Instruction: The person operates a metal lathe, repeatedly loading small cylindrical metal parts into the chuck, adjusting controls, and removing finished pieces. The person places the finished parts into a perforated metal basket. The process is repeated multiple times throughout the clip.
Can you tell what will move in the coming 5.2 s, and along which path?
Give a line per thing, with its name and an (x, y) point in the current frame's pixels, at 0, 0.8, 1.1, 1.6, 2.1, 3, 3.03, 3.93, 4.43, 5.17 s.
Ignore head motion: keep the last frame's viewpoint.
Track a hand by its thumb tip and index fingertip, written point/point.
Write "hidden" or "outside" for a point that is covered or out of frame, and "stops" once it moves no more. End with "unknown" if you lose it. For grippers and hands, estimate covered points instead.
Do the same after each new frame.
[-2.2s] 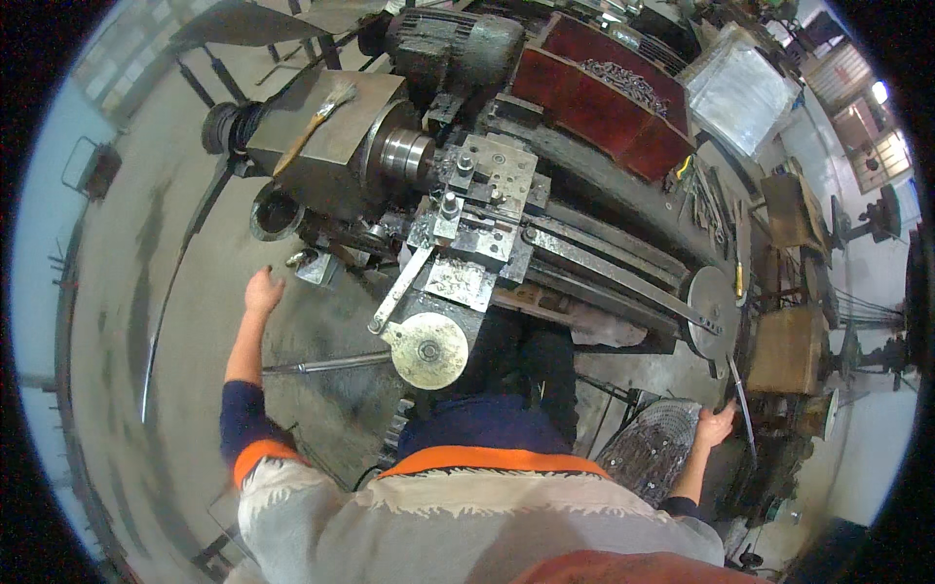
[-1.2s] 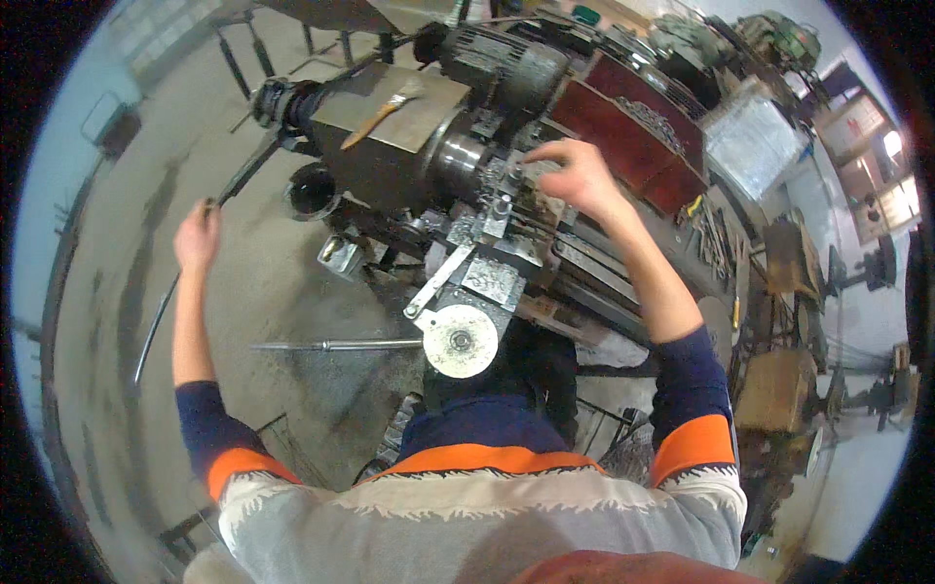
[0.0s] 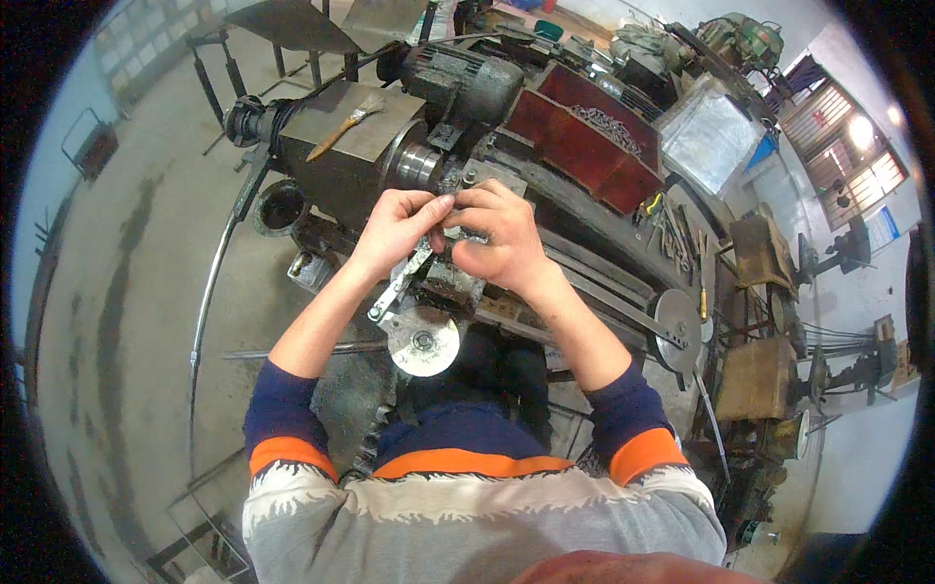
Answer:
long curved steel clamp lever: (216, 263) (216, 263) (209, 274) (161, 251) (191, 230) stops
steel feed lever with pale disc: (343, 347) (343, 347) (343, 347) (343, 347) (343, 347) (329, 352) (330, 351) (323, 342) (341, 291) (342, 295)
steel feed lever with gray disc: (707, 406) (707, 406) (707, 406) (707, 406) (707, 406) (689, 416) (687, 416) (689, 412) (695, 408) (702, 393)
steel lathe tool carriage: (475, 225) (475, 225) (475, 225) (475, 225) (475, 225) (475, 220) (476, 220) (475, 213) (484, 198) (482, 197)
left hand: (449, 196)/(452, 216) (191, 287)/(185, 265) (211, 325)/(198, 302) (150, 274)/(149, 268) (293, 272)/(289, 266) (230, 322)/(231, 324) (230, 319)/(231, 322) (223, 313)/(222, 310) (281, 215)/(277, 216) (284, 229)/(282, 225)
right hand: (466, 245)/(448, 219) (448, 186)/(444, 180) (448, 185)/(449, 181) (453, 184)/(460, 182) (594, 235)/(590, 213) (683, 436)/(689, 435) (679, 440)/(686, 438) (682, 433)/(689, 436) (693, 424)/(697, 429) (704, 408)/(711, 412)

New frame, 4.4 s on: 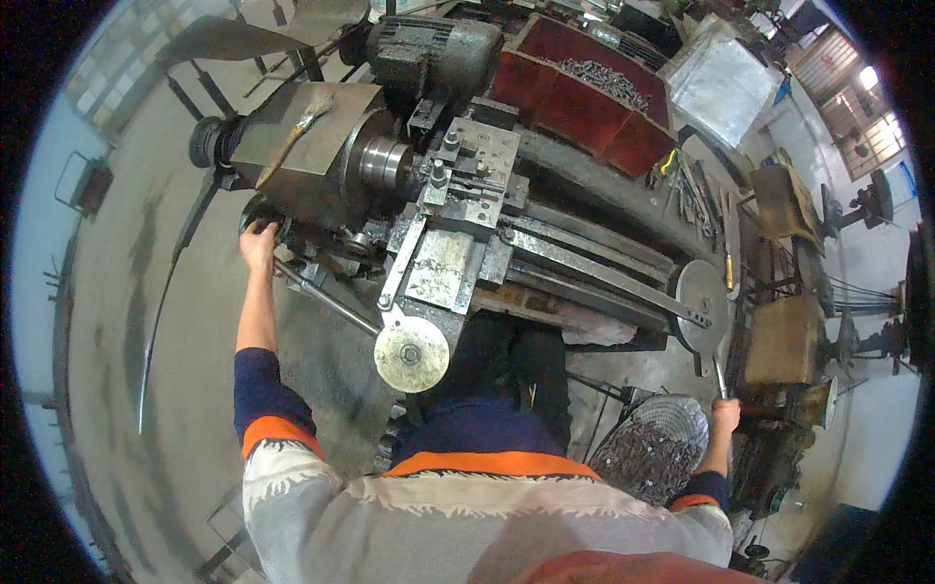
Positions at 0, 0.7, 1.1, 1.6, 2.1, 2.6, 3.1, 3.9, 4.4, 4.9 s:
long curved steel clamp lever: (171, 270) (171, 270) (171, 270) (171, 270) (171, 270) (183, 291) (210, 285) stops
steel feed lever with gray disc: (722, 385) (730, 369) (743, 376) stops
small metal cylinder: hidden hidden hidden hidden hidden hidden (430, 206) (521, 291) (614, 119) hidden
left hand: (266, 226)/(264, 226) (270, 240)/(268, 235) (254, 243)/(255, 243) (305, 266)/(295, 274) (284, 281)/(276, 269) (195, 315)/(176, 320) (254, 305)/(244, 286) (517, 302)/(530, 283) (377, 271)/(383, 261) (338, 258)/(328, 247)
right hand: (719, 401)/(725, 405) (732, 384)/(739, 388) (722, 381)/(747, 371) (676, 388)/(682, 378) (652, 261)/(654, 234) (411, 189)/(414, 173) (455, 260)/(435, 221) (545, 350)/(520, 308) (607, 164)/(602, 132) (604, 343)/(613, 322)

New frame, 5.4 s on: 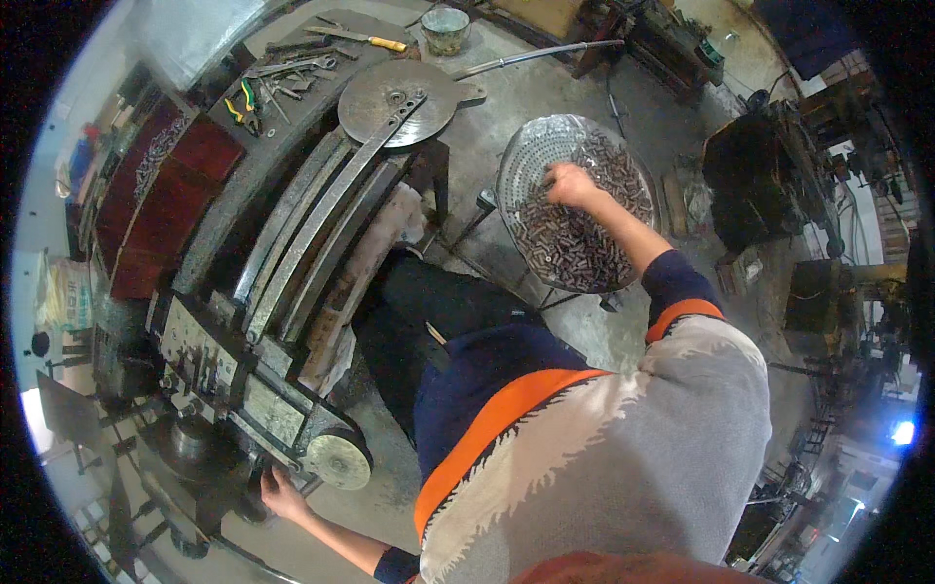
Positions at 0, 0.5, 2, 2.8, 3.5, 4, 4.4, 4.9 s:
long curved steel clamp lever: (241, 555) (241, 555) (241, 555) (303, 577) outside outside stops
small metal cylinder: hidden hidden (259, 443) (196, 415) (195, 417) (193, 418) (191, 418) hidden
left hand: (273, 466)/(267, 468) (272, 468)/(267, 470) (268, 430)/(262, 419) (341, 582)/outside outside outside (295, 531)/(293, 532) (300, 493)/(296, 496)
right hand: (551, 192)/(551, 183) (544, 195)/(545, 189) (304, 410)/(281, 415) (208, 394)/(202, 394) (197, 402)/(193, 387) (200, 392)/(197, 385) (202, 390)/(185, 394) (402, 128)/(378, 118)

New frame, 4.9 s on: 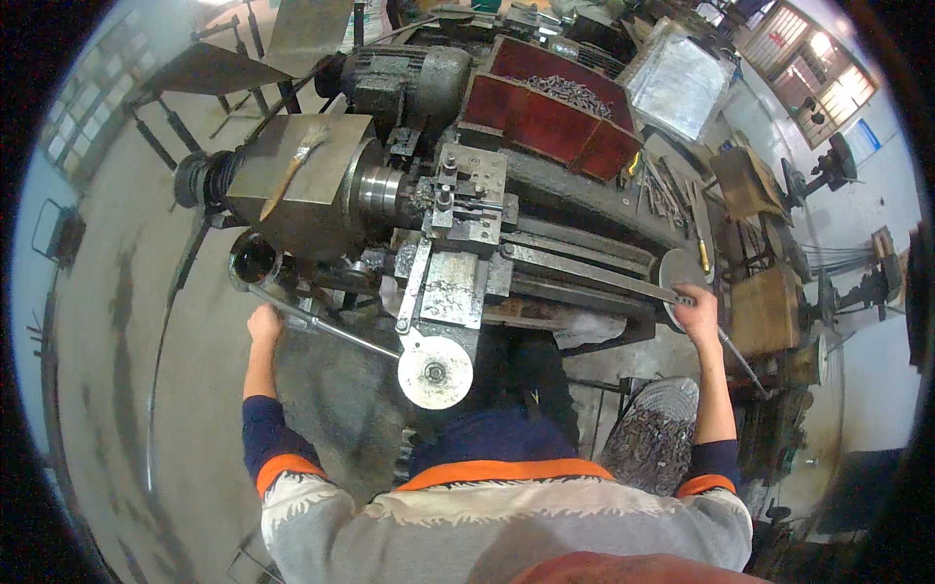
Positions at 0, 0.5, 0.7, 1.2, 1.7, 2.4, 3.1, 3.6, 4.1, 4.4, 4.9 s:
long curved steel clamp lever: (169, 304) (169, 304) (169, 304) (169, 304) (169, 304) (169, 304) (169, 304) (169, 304) (169, 304) (169, 304) (159, 338)
steel feed lever with pale disc: (336, 330) (339, 331) (342, 325) (346, 335) (341, 333) (334, 393) (336, 390) (344, 398) stops
steel feed lever with gray disc: (738, 356) (726, 344) (719, 360) (705, 374) (707, 374) (706, 368) (711, 359) (726, 347) (730, 363) stops
steel lathe tool carriage: (467, 201) (467, 201) (473, 200) (468, 203) (462, 202) (458, 222) (448, 223) (459, 227) stops
left hand: (277, 314)/(270, 310) (264, 275)/(263, 286) (263, 271)/(263, 282) (268, 276)/(257, 277) (266, 276)/(262, 282) (245, 398)/(240, 399) (242, 397)/(243, 399) (233, 384)/(227, 384) (302, 305)/(294, 309) (293, 317)/(286, 310) (158, 347)/(148, 348)
right hand: (681, 307)/(679, 286) (718, 357)/(729, 345) (714, 373)/(721, 365) (703, 404)/(709, 404) (701, 401)/(706, 404) (704, 402)/(708, 408) (710, 393)/(717, 396) (723, 368)/(739, 360) (691, 380)/(697, 370) (711, 328)/(713, 315) (428, 197)/(417, 187)

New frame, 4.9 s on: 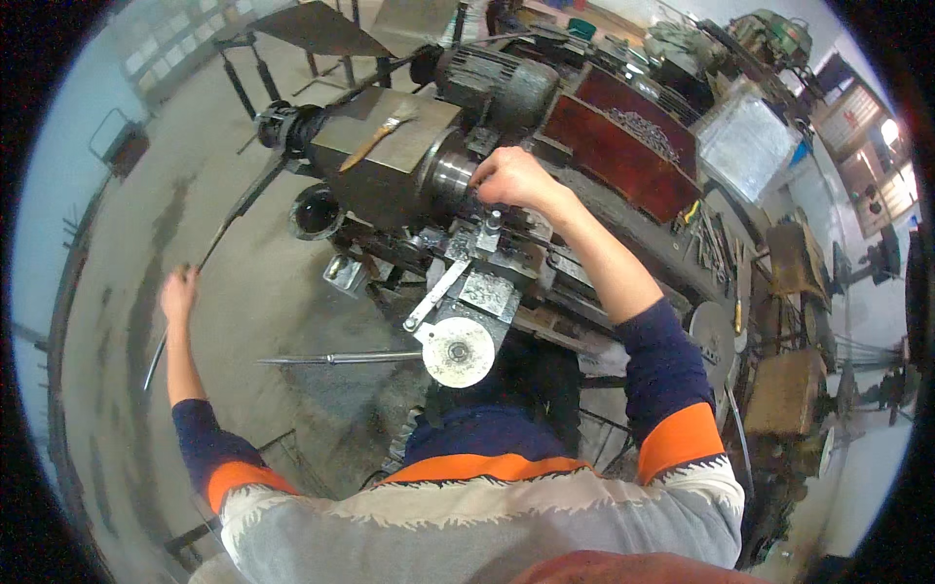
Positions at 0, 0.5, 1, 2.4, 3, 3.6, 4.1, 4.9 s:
long curved steel clamp lever: (209, 251) (262, 254) (254, 266) (253, 274) (210, 235) (228, 229) stops
steel feed lever with gray disc: (735, 416) (735, 416) (735, 416) (735, 416) (735, 416) (735, 416) (731, 417) (709, 434)
small metal cylinder: (473, 182) (483, 181) (484, 206) (483, 187) (492, 183) hidden hidden hidden
steel lathe tool carriage: (511, 234) (511, 234) (511, 234) (511, 234) (511, 234) (511, 234) (522, 231) (526, 221)
left hand: (205, 259)/(194, 258) (267, 281)/(251, 277) (475, 201)/(492, 218) (250, 321)/(239, 317) (196, 258)/(192, 248) (326, 265)/(327, 256) (275, 329)/(276, 333) (267, 297)/(267, 294)
right hand: (498, 193)/(490, 183) (493, 193)/(486, 180) (491, 251)/(480, 227) (491, 198)/(489, 191) (493, 196)/(494, 189) (686, 308)/(688, 291) (725, 435)/(734, 434) (696, 457)/(702, 458)

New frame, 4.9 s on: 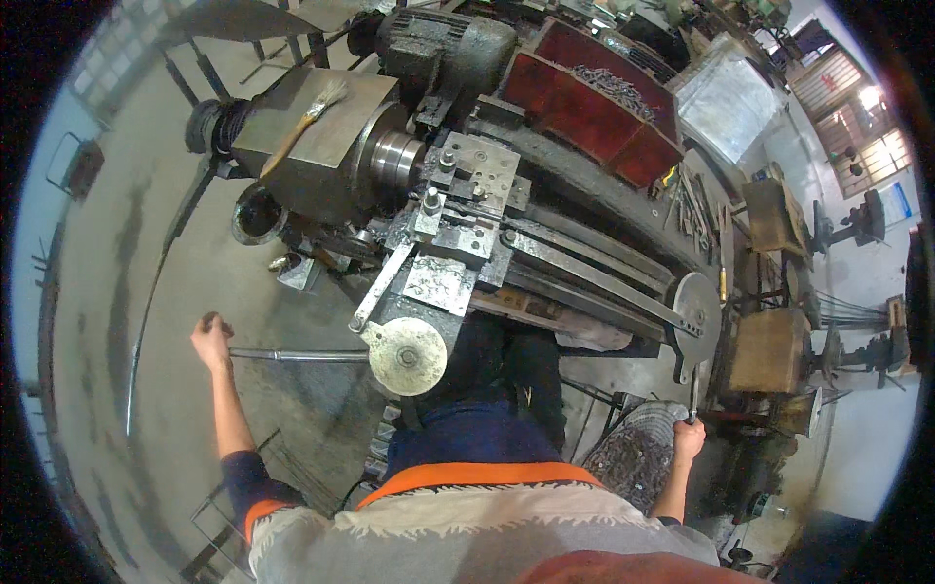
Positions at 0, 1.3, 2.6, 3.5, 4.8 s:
long curved steel clamp lever: (162, 258) (162, 258) (162, 258) (155, 269) (208, 276)
steel feed lever with pale disc: (314, 355) (324, 301) (315, 294) stops
steel feed lever with gray disc: (694, 401) (698, 397) (724, 394) stops
steel lathe tool carriage: (465, 201) (475, 182) stops
left hand: (216, 316)/(216, 313) (262, 231)/(252, 232) (298, 257)/(289, 264) (147, 296)/(135, 291) (504, 286)/(518, 267)
right hand: (683, 426)/(689, 425) (692, 418)/(697, 424) (686, 376)/(693, 363) (406, 186)/(409, 169) (527, 338)/(511, 293)

